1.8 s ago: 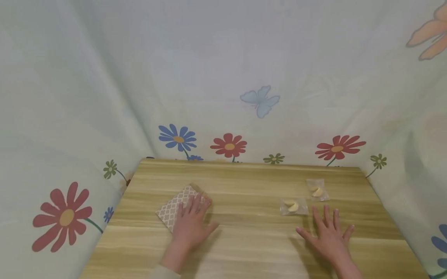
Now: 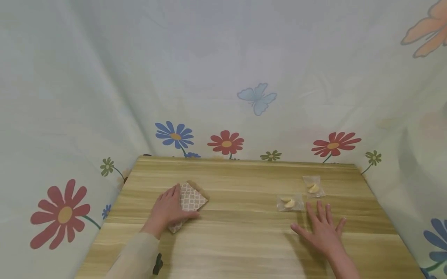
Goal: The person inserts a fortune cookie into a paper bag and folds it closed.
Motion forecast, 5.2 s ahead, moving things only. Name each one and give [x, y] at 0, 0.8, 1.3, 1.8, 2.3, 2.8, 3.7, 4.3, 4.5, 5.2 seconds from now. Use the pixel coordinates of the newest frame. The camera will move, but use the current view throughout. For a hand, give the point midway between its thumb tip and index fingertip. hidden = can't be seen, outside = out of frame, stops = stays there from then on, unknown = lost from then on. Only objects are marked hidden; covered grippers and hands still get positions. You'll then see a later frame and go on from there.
patterned paper bag: [182, 205] [186, 203] [197, 204] [208, 207] [212, 207] [213, 207] [214, 206] [218, 205] [219, 205] [224, 204]
wrapped fortune cookie: [289, 203] [289, 203] [289, 203] [289, 203] [289, 203] [288, 202] [286, 201] [280, 197] [275, 192] [249, 189]
left hand: [185, 196] [187, 197] [196, 199] [207, 203] [209, 205] [211, 205] [212, 204] [216, 202] [218, 202] [224, 201]
right hand: [293, 212] [294, 213] [290, 207] [287, 196] [285, 192] [284, 197] [282, 203] [276, 197] [271, 193] [247, 192]

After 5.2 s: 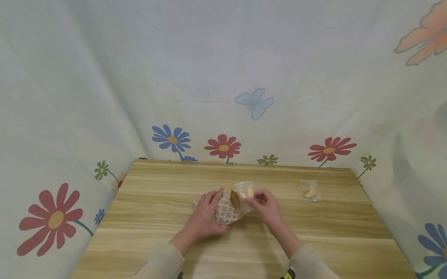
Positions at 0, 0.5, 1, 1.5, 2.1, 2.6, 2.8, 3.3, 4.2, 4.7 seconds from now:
wrapped fortune cookie: [247, 193] [244, 197] [244, 199] [241, 198] [245, 196] [245, 200] [244, 200] [241, 198] [238, 199] [237, 202]

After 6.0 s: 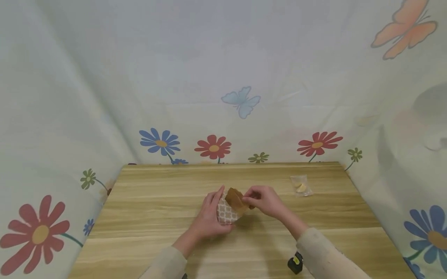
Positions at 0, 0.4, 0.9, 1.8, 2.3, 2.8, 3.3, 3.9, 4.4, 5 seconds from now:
wrapped fortune cookie: [301, 187] [301, 187] [301, 187] [301, 187] [300, 187] [300, 187] [299, 186] [295, 181] [274, 180] [248, 190]
right hand: [239, 199] [255, 194] [284, 179] [305, 183] [304, 185] [300, 188] [298, 190] [294, 184] [274, 183] [250, 193]

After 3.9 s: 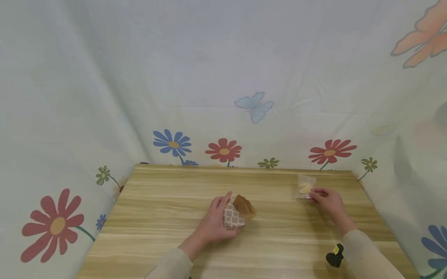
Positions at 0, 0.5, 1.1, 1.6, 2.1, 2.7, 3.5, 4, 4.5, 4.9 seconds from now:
wrapped fortune cookie: [305, 188] [284, 186] [258, 194] [251, 202] [251, 206] [248, 208] [244, 204] [243, 205] [242, 205] hidden
right hand: [304, 191] [283, 188] [259, 198] [253, 203] [253, 209] [249, 209] [243, 208] [249, 199] stops

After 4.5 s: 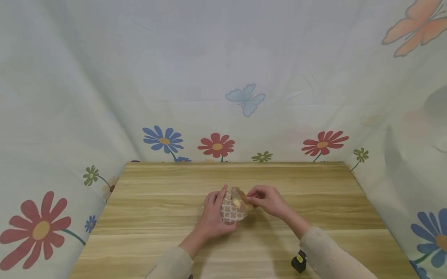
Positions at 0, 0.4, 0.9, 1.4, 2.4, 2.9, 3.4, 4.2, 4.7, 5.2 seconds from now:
patterned paper bag: [229, 208] [230, 209] [231, 210] [233, 217] [234, 219] [236, 217] [239, 217] stops
left hand: [228, 202] [230, 202] [230, 199] [227, 193] [223, 198] [221, 197] [223, 199] [222, 195] stops
right hand: [242, 198] [243, 195] [245, 195] [246, 193] [248, 186] [249, 194] stops

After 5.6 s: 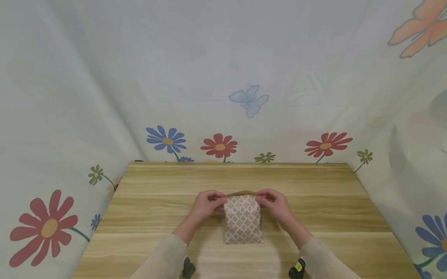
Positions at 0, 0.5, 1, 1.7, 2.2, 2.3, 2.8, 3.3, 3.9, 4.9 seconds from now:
left hand: [222, 197] [223, 197] [224, 197] [227, 198] [228, 198] [228, 198] [229, 200] [232, 198] [234, 201] [234, 201]
right hand: [251, 195] [252, 195] [254, 196] [255, 197] [253, 191] [251, 191] [245, 199] [243, 200] [242, 201] [248, 201]

